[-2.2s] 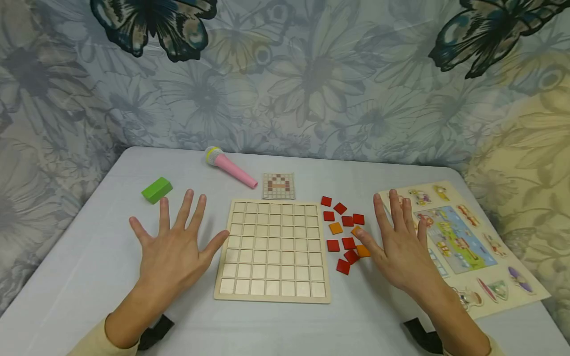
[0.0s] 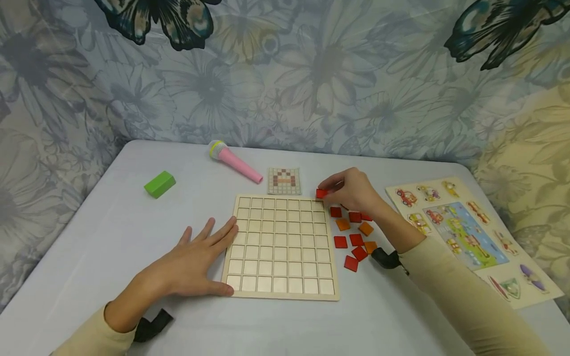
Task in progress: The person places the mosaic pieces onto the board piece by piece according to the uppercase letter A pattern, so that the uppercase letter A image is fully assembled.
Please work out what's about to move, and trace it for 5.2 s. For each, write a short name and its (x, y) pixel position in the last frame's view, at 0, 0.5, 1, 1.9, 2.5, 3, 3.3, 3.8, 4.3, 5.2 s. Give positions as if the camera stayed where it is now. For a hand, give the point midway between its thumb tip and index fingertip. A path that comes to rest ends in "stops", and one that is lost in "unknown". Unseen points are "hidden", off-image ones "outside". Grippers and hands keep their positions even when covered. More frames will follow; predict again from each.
red square mosaic tile: (322, 194) (307, 196) (291, 200) (282, 203) stops
right hand: (329, 195) (314, 197) (298, 201) (289, 205) (289, 205) (313, 195) (335, 194) (354, 202) (353, 206) (350, 201)

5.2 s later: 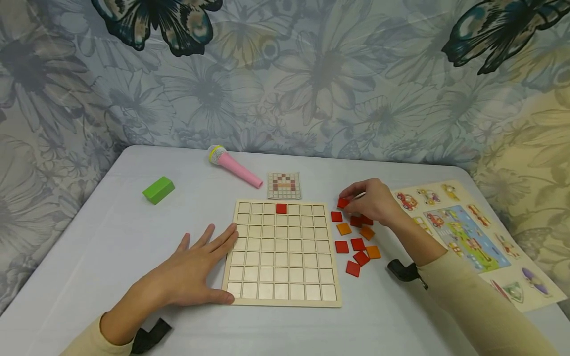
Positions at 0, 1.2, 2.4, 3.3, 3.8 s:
red square mosaic tile: (344, 203) (324, 207) (297, 220) stops
right hand: (350, 204) (331, 209) (304, 222) (301, 223) (314, 212)

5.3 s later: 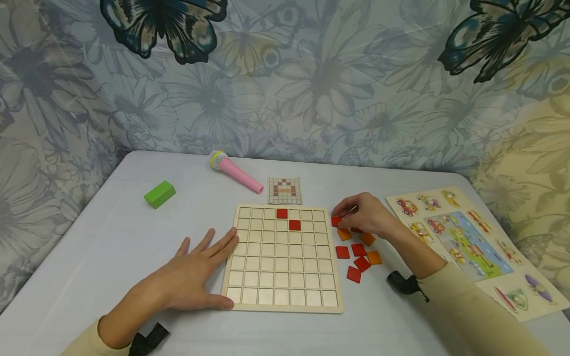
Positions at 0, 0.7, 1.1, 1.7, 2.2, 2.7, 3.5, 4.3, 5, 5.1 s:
red square mosaic tile: (337, 222) (336, 220) (335, 218) (332, 214) (322, 215) (303, 220) (275, 224) (270, 224) stops
right hand: (344, 221) (344, 221) (343, 219) (339, 217) (329, 216) (309, 222) (284, 227) (277, 227) stops

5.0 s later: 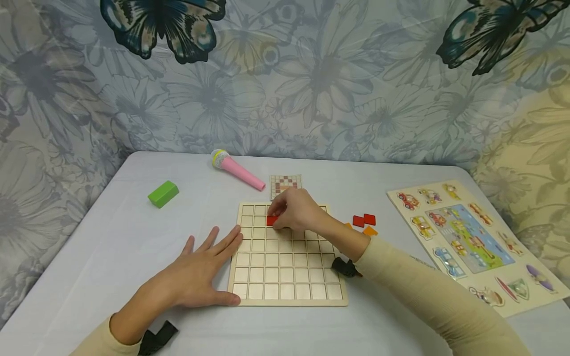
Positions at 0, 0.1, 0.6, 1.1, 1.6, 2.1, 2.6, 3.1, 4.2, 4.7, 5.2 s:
red square mosaic tile: (370, 220) (370, 220) (370, 220) (370, 220) (370, 220) (370, 220) (370, 220) (370, 219) (363, 213) (336, 219) (320, 227)
right hand: (279, 224) (280, 223) (300, 213) (332, 210) (358, 208) (373, 216) (378, 222) (378, 222) (371, 215) (344, 221) (328, 229)

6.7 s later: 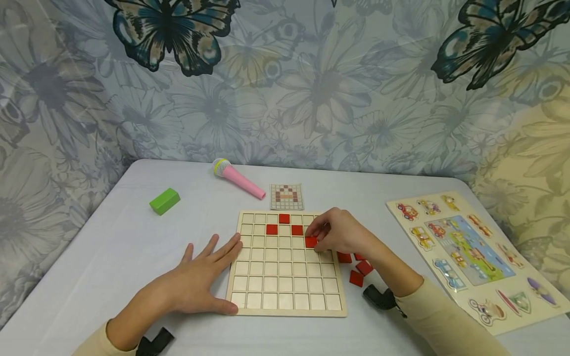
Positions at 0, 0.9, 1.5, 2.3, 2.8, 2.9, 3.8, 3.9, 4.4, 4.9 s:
red square mosaic tile: (344, 258) (344, 258) (344, 258) (344, 256) (340, 249) (339, 248) (305, 238) (301, 238) (282, 238) (266, 241)
right hand: (320, 246) (341, 238) (353, 257) (354, 259) (347, 252) (344, 250) (314, 240) (310, 240) (291, 242) (275, 246)

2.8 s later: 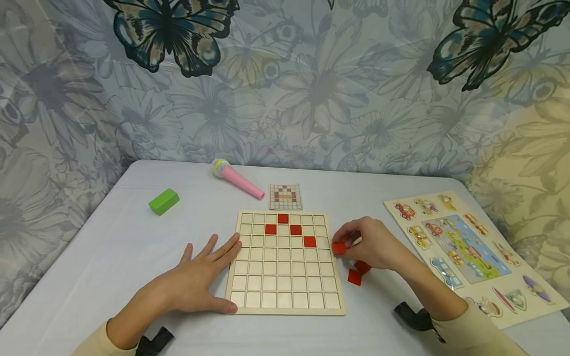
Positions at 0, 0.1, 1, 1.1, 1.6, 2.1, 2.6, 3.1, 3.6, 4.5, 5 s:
red square mosaic tile: (338, 248) (337, 247) (304, 238) (300, 237) (281, 238) (265, 241) (258, 240) stops
right hand: (345, 250) (343, 249) (313, 239) (309, 239) (290, 241) (274, 245) (266, 244) (266, 245) (267, 243) (314, 221) (343, 217)

